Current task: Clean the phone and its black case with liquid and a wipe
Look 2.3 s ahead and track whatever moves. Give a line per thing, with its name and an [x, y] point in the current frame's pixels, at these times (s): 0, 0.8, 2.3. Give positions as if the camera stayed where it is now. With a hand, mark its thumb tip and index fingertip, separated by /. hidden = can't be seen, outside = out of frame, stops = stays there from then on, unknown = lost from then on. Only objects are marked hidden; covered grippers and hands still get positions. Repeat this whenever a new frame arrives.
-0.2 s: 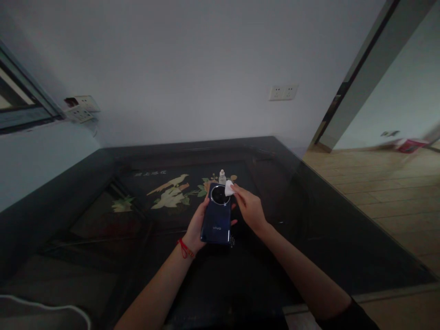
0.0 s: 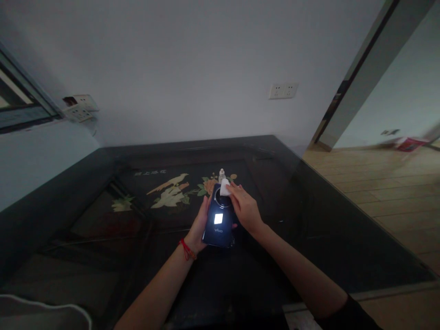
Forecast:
dark blue smartphone: [219, 216] [206, 205] [208, 208]
white wipe: [225, 188] [201, 224] [207, 212]
left hand: [211, 198]/[224, 195] [186, 194]/[210, 188] [193, 193]/[209, 190]
right hand: [232, 197]/[223, 186] [206, 246]/[195, 225] [212, 240]/[201, 214]

